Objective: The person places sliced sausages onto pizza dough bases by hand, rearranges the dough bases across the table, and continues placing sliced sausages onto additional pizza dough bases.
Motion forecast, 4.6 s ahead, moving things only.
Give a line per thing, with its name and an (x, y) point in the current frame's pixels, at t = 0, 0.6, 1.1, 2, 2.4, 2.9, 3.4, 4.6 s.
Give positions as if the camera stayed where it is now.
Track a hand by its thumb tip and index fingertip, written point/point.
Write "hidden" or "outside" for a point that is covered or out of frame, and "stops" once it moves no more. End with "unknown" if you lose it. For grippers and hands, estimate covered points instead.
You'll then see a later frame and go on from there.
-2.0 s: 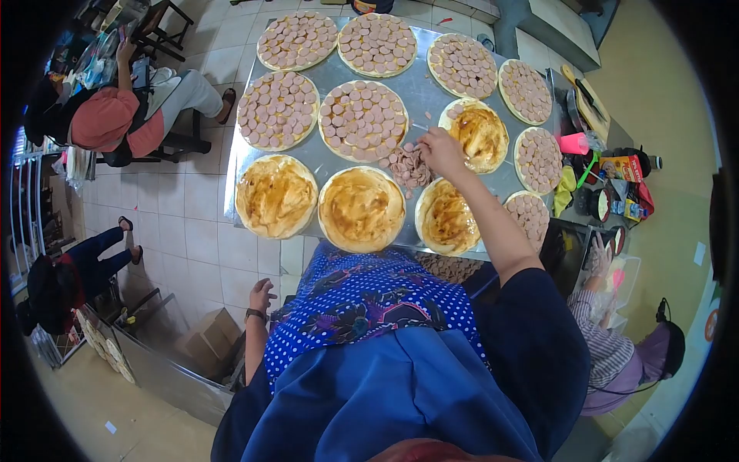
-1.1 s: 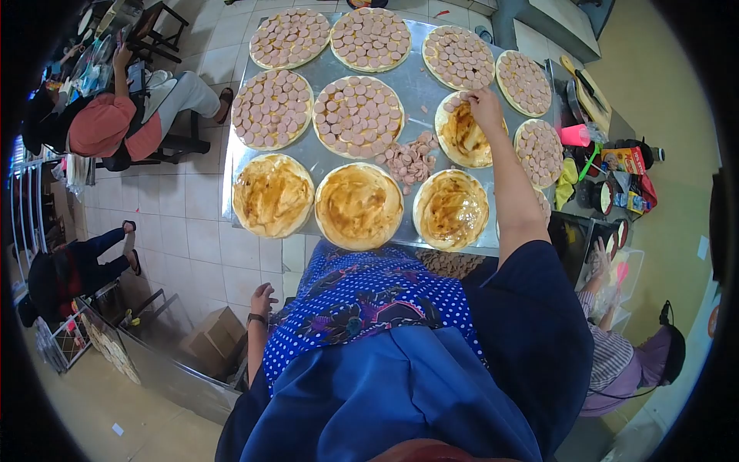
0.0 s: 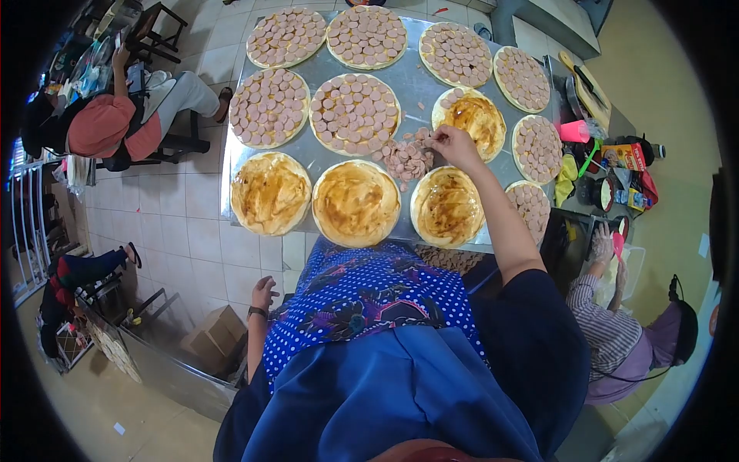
pink sausage slice: (426, 141) (444, 112) stops
left hand: (271, 279)/(272, 276) (270, 279)/(271, 276) (270, 278)/(271, 275) (271, 278)/(271, 274) (272, 277)/(272, 274) (270, 276)/(270, 273) (273, 281)/(274, 278) (227, 277)/(228, 270)
right hand: (432, 146)/(437, 142) (442, 112)/(444, 109) (439, 127)/(443, 125) (438, 142)/(441, 140) (451, 149)/(448, 141) (454, 145)/(442, 127) (451, 156)/(442, 139) (250, 249)/(241, 250)

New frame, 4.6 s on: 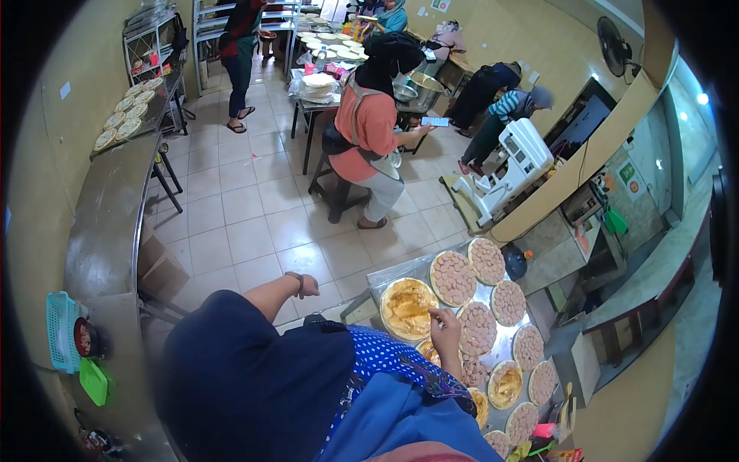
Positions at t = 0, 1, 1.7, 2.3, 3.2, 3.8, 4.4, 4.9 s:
pink sausage slice: hidden hidden hidden (482, 362) (500, 379) (497, 382) stops
pink sausage slice: hidden hidden hidden hidden hidden hidden (479, 361) (494, 391)
left hand: (318, 295)/(315, 293) (510, 418)/(516, 411) (468, 309)/(478, 305) (341, 289)/(338, 287) (344, 319)/(340, 317) (332, 344)/(330, 340) (345, 362)/(347, 359) (360, 363)/(358, 360)
right hand: (435, 317)/(432, 312) (473, 401)/(473, 398) (475, 380)/(476, 378) (481, 364)/(484, 364) (502, 376)/(504, 376) (497, 382)/(499, 383) (487, 366)/(488, 364) (500, 388)/(503, 388)

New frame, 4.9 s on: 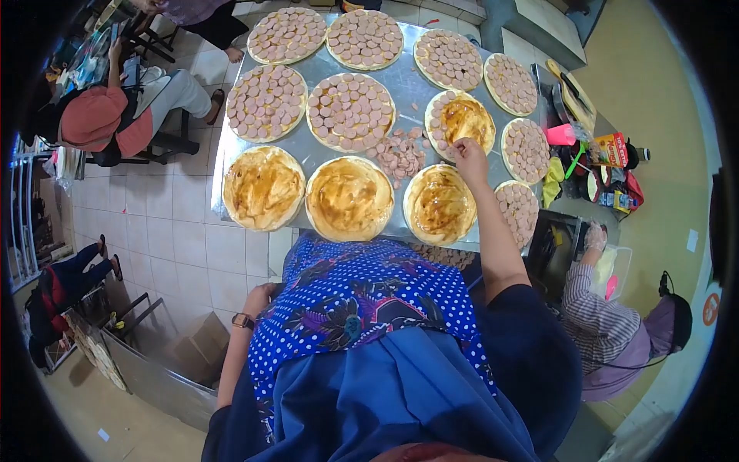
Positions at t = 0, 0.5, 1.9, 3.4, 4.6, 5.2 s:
pink sausage slice: hidden (397, 164) (463, 154) stops
right hand: (453, 149)/(458, 146) (400, 167)/(399, 162) (464, 155)/(467, 153) (473, 153)/(476, 155) (468, 148)/(468, 148) (481, 152)/(483, 150)

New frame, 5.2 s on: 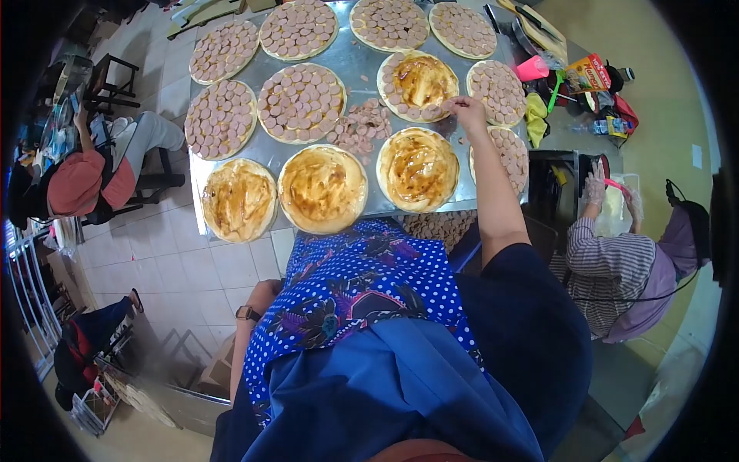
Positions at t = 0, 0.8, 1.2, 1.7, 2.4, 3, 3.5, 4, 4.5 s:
pink sausage slice: hidden hidden hidden hidden (369, 122) (453, 96) stops
right hand: (446, 105)/(448, 102) (442, 103)/(443, 98) (455, 111)/(456, 108) (410, 133)/(407, 130) (380, 129)/(378, 121) (454, 88)/(457, 85) (386, 129)/(387, 124) (384, 122)/(391, 119) (386, 131)/(379, 125)

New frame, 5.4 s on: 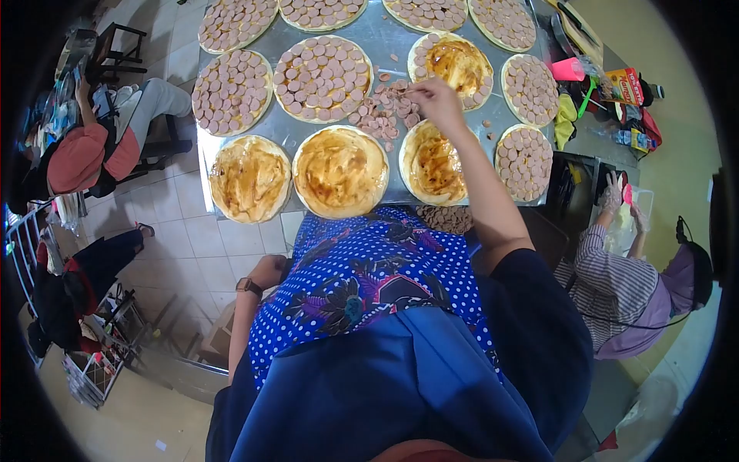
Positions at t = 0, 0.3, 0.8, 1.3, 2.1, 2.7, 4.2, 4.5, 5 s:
pink sausage slice: (410, 94) (488, 74) (489, 72) (486, 72) (486, 72) (486, 72) (486, 72) (486, 72) hidden
pink sausage slice: hidden hidden hidden hidden (414, 95) (486, 63) (485, 64) (485, 64) hidden
pink sausage slice: hidden hidden hidden hidden hidden hidden (414, 76) (482, 53) hidden
right hand: (412, 94)/(412, 87) (487, 67)/(486, 64) (489, 69)/(490, 67) (434, 100)/(429, 97) (420, 99)/(415, 94) (485, 60)/(488, 58) (414, 78)/(415, 72) (480, 52)/(484, 51) (404, 84)/(402, 79)

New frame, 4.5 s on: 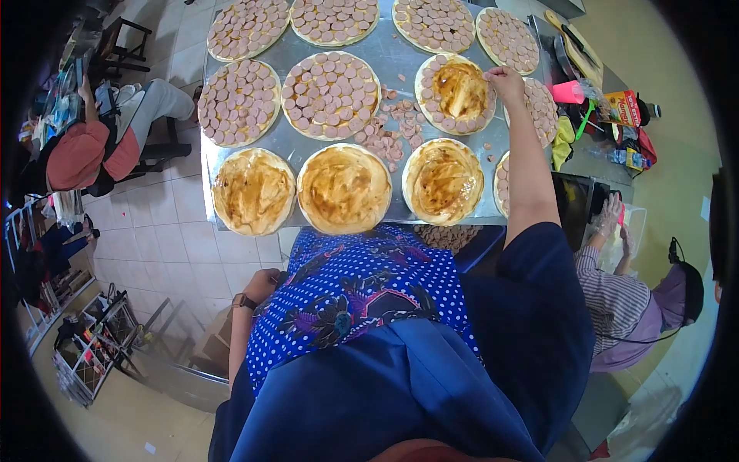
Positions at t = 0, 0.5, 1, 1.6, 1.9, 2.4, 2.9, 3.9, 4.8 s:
right hand: (485, 74)/(489, 73) (412, 106)/(409, 100) (400, 110)/(402, 108) (476, 69)/(481, 67) (420, 95)/(422, 89) (411, 106)/(410, 104) (448, 68)/(453, 67) (394, 92)/(394, 87) (421, 117)/(418, 115)

